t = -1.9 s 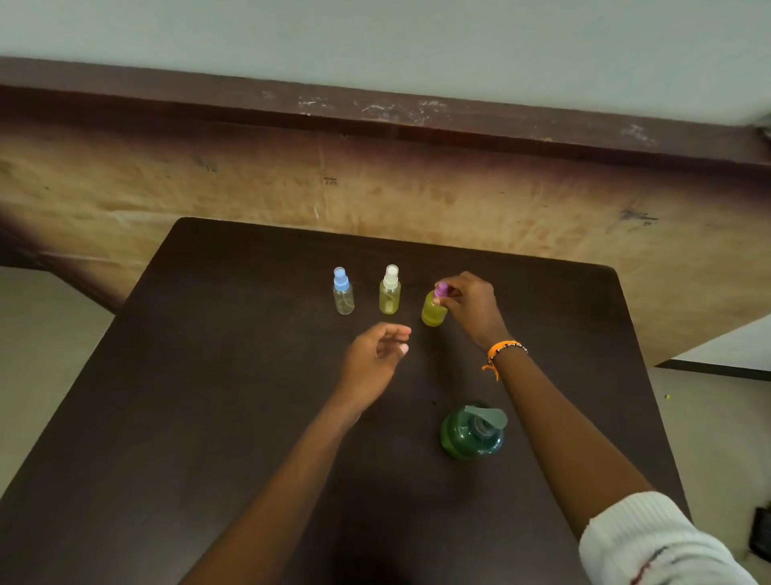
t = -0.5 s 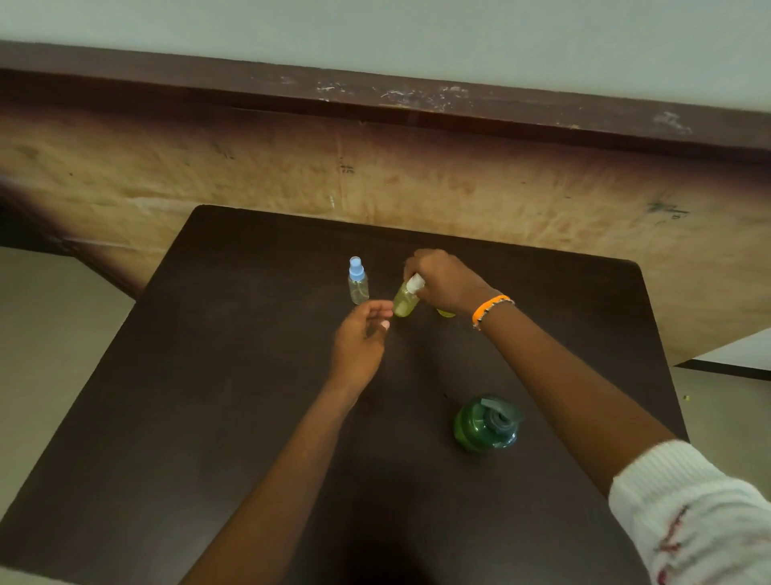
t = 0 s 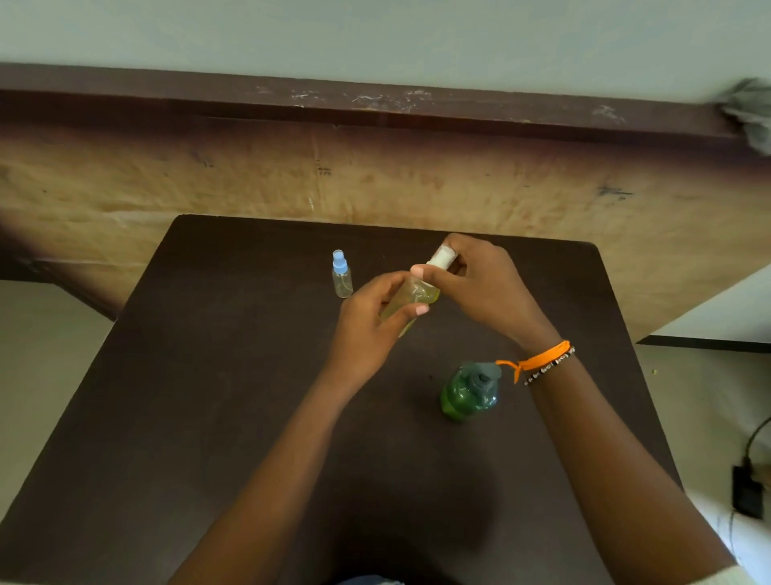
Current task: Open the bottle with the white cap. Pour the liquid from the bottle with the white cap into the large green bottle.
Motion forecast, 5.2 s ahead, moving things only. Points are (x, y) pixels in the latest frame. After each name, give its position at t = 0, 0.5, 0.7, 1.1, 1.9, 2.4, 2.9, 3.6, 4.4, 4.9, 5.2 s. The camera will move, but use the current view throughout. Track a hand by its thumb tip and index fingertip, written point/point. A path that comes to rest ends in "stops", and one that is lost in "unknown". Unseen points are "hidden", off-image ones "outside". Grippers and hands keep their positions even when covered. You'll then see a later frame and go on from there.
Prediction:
clear bottle with yellowish liquid: (407, 302) (413, 370) (408, 412) (428, 388) (434, 388) (432, 372) (427, 375) (427, 385) (433, 387) (449, 381) (448, 379)
white spray cap with tube: (442, 258) (453, 312) (453, 355) (469, 336) (497, 326) (572, 312) (557, 381) (487, 431) stops
left hand: (426, 301)/(421, 271) (426, 341)/(442, 317) (418, 373)/(446, 363) (442, 361)/(453, 339) (446, 368)/(456, 339) (444, 357)/(447, 325) (439, 359)/(442, 331) (436, 373)/(436, 347) (444, 395)/(439, 365) (457, 392)/(453, 356) (454, 392)/(453, 357)
right hand: (411, 265)/(432, 273) (430, 320)/(435, 314) (446, 360)/(428, 347) (454, 330)/(451, 325) (487, 333)/(468, 312) (542, 317)/(539, 292) (539, 369)/(556, 359) (482, 421)/(494, 420) (489, 309)/(469, 334) (484, 313)/(471, 335) (479, 316)/(471, 336)

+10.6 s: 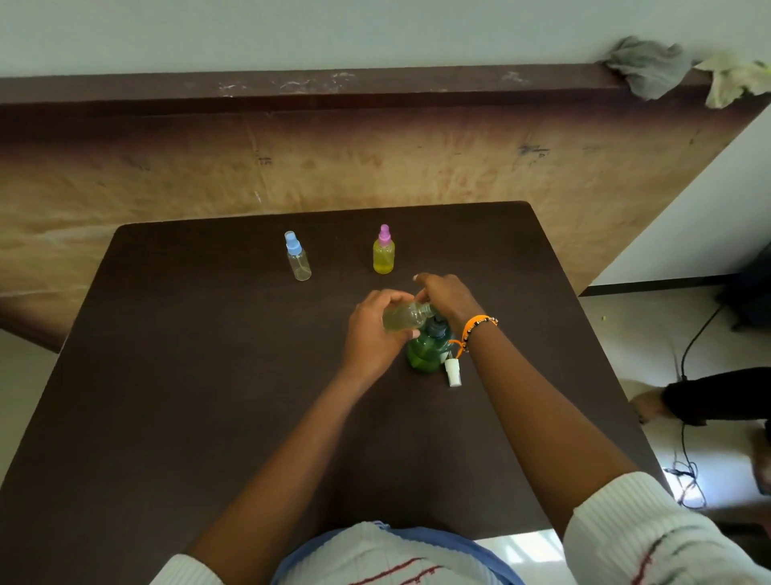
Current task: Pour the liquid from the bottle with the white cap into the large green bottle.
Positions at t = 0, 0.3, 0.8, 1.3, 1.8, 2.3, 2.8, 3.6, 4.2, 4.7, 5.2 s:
right hand: (417, 277)/(411, 304) (425, 278)/(420, 296) (419, 284)/(412, 303) (424, 275)/(418, 296) (426, 264)/(422, 292) (425, 268)/(419, 293) (419, 267)/(412, 300) (430, 256)/(424, 288) (429, 258)/(425, 290) (420, 261)/(413, 299) (420, 265)/(414, 297)

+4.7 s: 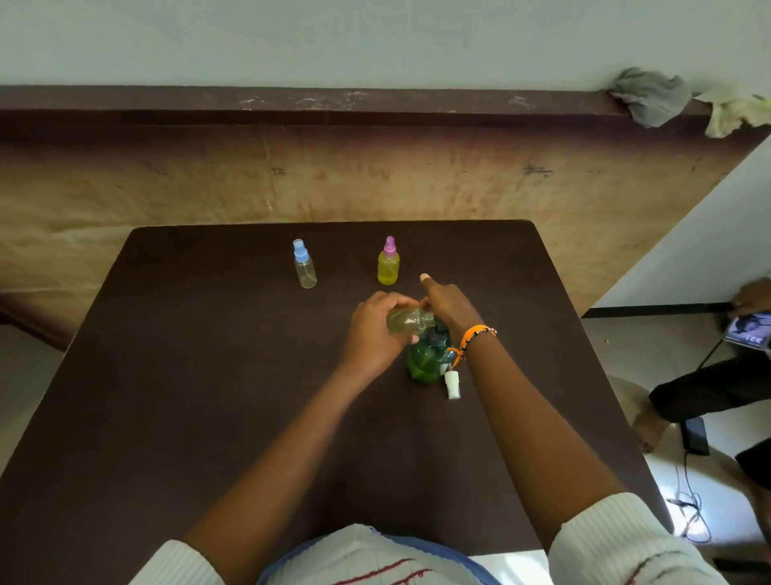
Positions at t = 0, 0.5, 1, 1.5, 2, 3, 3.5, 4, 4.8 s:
right hand: (424, 274)/(416, 311) (424, 278)/(417, 309) (425, 283)/(415, 312) (423, 280)/(414, 316) (417, 283)/(413, 313) (432, 291)/(423, 310) (421, 293)/(414, 315) stops

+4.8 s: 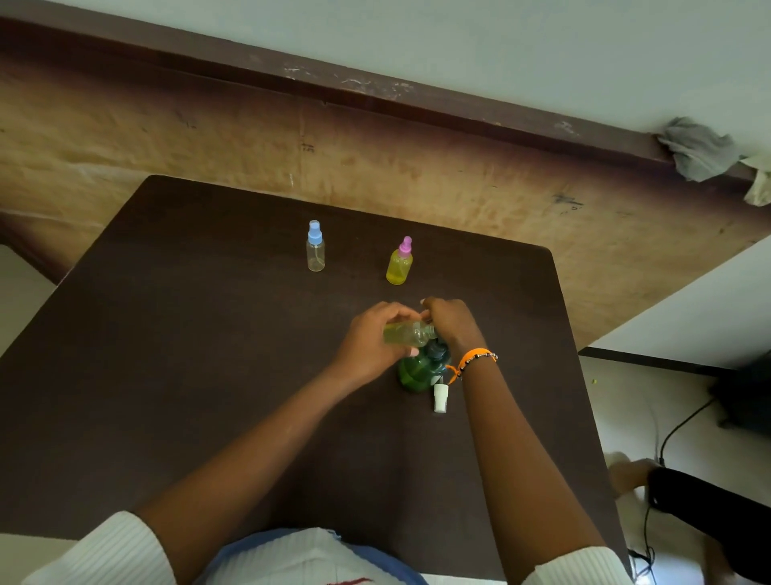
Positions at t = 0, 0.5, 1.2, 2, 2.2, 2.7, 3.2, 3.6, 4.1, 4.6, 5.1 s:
right hand: (424, 301)/(415, 322) (422, 300)/(418, 319) (420, 295)/(418, 319) (436, 281)/(429, 311) (437, 281)/(430, 311) (446, 272)/(435, 306) (444, 267)/(425, 308) (439, 266)/(421, 312) (449, 266)/(439, 302) (446, 268)/(439, 307) (451, 259)/(433, 307)

